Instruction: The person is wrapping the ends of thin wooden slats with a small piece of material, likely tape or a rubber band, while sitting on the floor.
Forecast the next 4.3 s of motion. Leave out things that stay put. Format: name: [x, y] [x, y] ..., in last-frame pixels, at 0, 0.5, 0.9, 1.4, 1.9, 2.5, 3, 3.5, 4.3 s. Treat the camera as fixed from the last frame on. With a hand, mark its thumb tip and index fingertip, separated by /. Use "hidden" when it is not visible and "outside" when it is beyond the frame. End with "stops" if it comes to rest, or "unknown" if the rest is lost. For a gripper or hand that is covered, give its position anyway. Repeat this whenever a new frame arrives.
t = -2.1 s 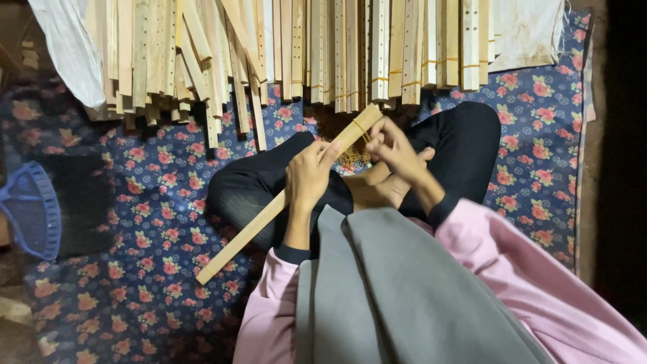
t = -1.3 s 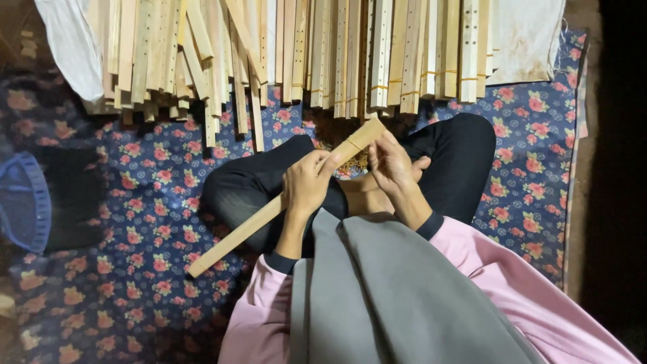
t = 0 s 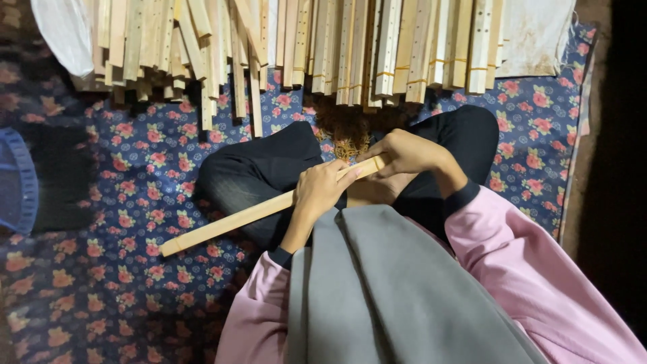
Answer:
bundle of tan wooden slats: [275, 205] [272, 208] [252, 203] [294, 32] outside outside outside outside outside
pair of pale wooden slats: [248, 20] [248, 20] [248, 20] [248, 20] [248, 20] [248, 20] [248, 20] [248, 20] outside
left hand: [357, 172]/[345, 176] [358, 176]/[346, 182] [361, 185]/[344, 190] [383, 126]/[364, 87] outside outside outside [358, 58]/[361, 50] [254, 90]/[252, 84]
right hand: [375, 182]/[365, 169] [381, 185]/[375, 168] [364, 202]/[363, 191] [367, 170]/[366, 142] [431, 60]/[463, 24] [431, 45]/[441, 7] [434, 34]/[429, 13] [371, 61]/[367, 46] [250, 68]/[251, 53]

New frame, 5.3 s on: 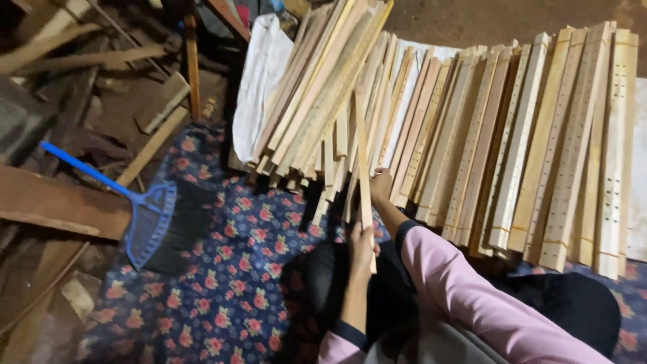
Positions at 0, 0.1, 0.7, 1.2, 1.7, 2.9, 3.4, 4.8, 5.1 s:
pair of pale wooden slats: [365, 177] [364, 177] [367, 186] [381, 202] [379, 204] [397, 257] [367, 294] stops
whitish wooden slat: [390, 113] [388, 111] [389, 133] [380, 186] hidden hidden hidden hidden hidden
left hand: [369, 228]/[367, 222] [369, 228]/[367, 222] [376, 241]/[377, 230] [375, 237]/[389, 241] [385, 238]/[385, 239] [322, 334]/[327, 327] [304, 301]/[304, 287] [442, 261]/[424, 259] [438, 257]/[423, 264]
right hand: [366, 172]/[377, 171] [366, 170]/[375, 168] [386, 215]/[387, 204] [389, 283]/[391, 263] [390, 294]/[391, 274] [428, 207]/[421, 197] [444, 240]/[448, 233] [443, 252]/[449, 242] [464, 256]/[437, 259]

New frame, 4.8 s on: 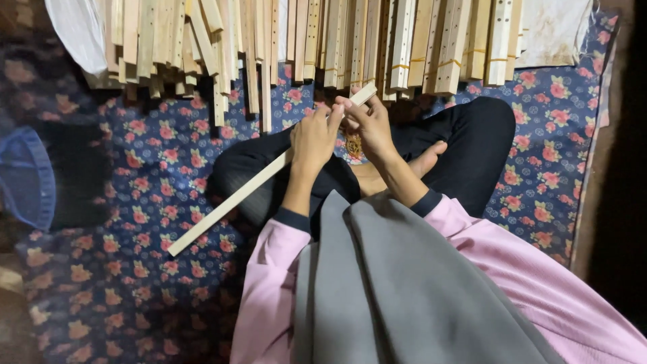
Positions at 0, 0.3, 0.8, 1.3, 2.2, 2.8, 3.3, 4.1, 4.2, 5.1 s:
pair of pale wooden slats: [273, 169] [269, 169] [268, 170] [264, 173] [264, 173] [262, 168] [266, 174] [257, 180] [252, 182] [234, 179]
yellow rubber band: hidden hidden hidden hidden hidden [357, 132] [358, 124] [362, 145] [362, 146] hidden
left hand: [344, 112]/[332, 117] [340, 109]/[333, 123] [339, 113]/[333, 126] [340, 118]/[334, 131] [347, 125]/[340, 137] [333, 109]/[330, 123] [337, 126]/[333, 136] [345, 144]/[341, 158] [346, 146]/[341, 159] [360, 162]/[342, 155]
right hand: [347, 103]/[356, 90] [373, 101]/[349, 114] [351, 130]/[356, 127] [371, 122]/[369, 129] [363, 134]/[359, 112] [396, 161]/[384, 166] [384, 114]/[377, 99] [368, 159]/[361, 139] [369, 159]/[361, 140] [356, 181]/[360, 173]

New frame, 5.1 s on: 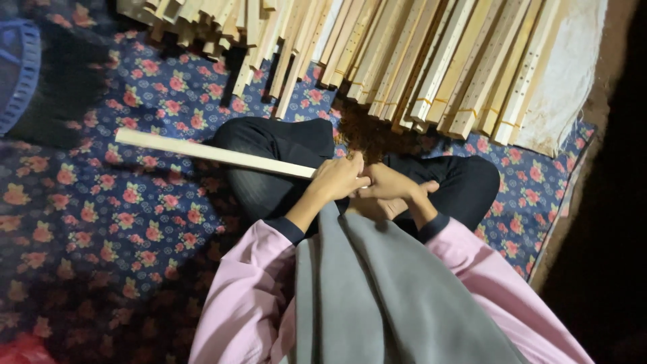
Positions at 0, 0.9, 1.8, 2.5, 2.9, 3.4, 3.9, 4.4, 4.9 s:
pair of pale wooden slats: [243, 161] [341, 68] [324, 151] [296, 169] [288, 174] [297, 171] [292, 175] [290, 186] [293, 183]
yellow rubber band: hidden hidden [211, 210] [186, 207] [177, 210] [189, 209] [183, 210] [181, 202] [185, 195]
yellow rubber band: hidden hidden hidden hidden hidden hidden hidden [417, 166] [392, 168]
left hand: [373, 180]/[356, 169] [348, 99]/[341, 83] [281, 180]/[286, 166] [377, 154]/[374, 135] [385, 139]/[375, 146] [383, 135]/[377, 144] [382, 146]/[377, 150] [387, 169]/[375, 170] [390, 169]/[379, 172]
right hand: [360, 197]/[365, 191] [331, 158]/[330, 141] [404, 117]/[448, 88] [393, 139]/[422, 125] [405, 144]/[403, 135] [358, 152]/[359, 152] [383, 150]/[381, 147] [422, 169]/[428, 158] [393, 177]/[397, 155]

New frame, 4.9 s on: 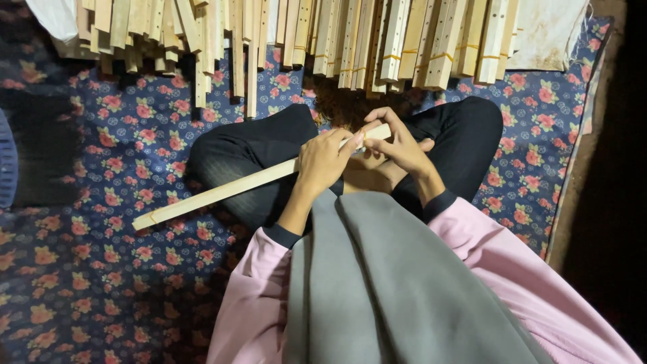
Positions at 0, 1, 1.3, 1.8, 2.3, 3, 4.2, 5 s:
pair of pale wooden slats: [263, 177] [260, 176] [259, 178] [255, 180] [253, 181] [252, 181] [289, 20] outside
yellow rubber band: [154, 217] [156, 221] [155, 221] [148, 215] [144, 212] [145, 207] hidden hidden
yellow rubber band: [364, 134] [360, 133] [361, 135] [364, 144] [366, 147] [370, 151] hidden hidden
left hand: [357, 138]/[351, 143] [350, 133]/[345, 136] [350, 137]/[345, 140] [354, 144]/[347, 149] [355, 147]/[349, 152] [358, 154]/[352, 153] [349, 109]/[310, 85] outside
right hand: [366, 145]/[367, 118] [374, 138]/[373, 117] [403, 124]/[388, 113] [368, 147]/[368, 132] [367, 163]/[364, 139] [371, 166]/[368, 148] [338, 148]/[344, 153] [457, 33]/outside

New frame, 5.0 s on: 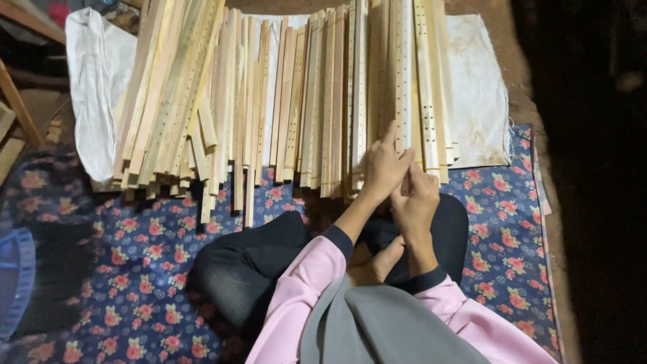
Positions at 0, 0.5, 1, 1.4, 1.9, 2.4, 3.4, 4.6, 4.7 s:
pair of pale wooden slats: [404, 81] [409, 73] [396, 97] stops
pinkish wooden slat: [252, 152] [252, 152] [252, 152] [252, 152] [240, 144] [233, 151] [235, 143] [228, 161] [232, 163]
left hand: [415, 151]/[395, 122] [418, 135]/[402, 113] [393, 145]/[382, 126] [265, 195]/[261, 189] [245, 199]/[239, 201] [236, 201]/[237, 200] [233, 206]/[233, 200] [244, 205]/[243, 199] [245, 205]/[245, 198]
right hand: [398, 183]/[409, 156] [404, 163]/[412, 145] [393, 159]/[408, 143] [277, 220]/[275, 218] [249, 190]/[253, 190] [241, 187]/[243, 189] [240, 197]/[242, 190] [250, 187]/[262, 165] [247, 186]/[261, 170]

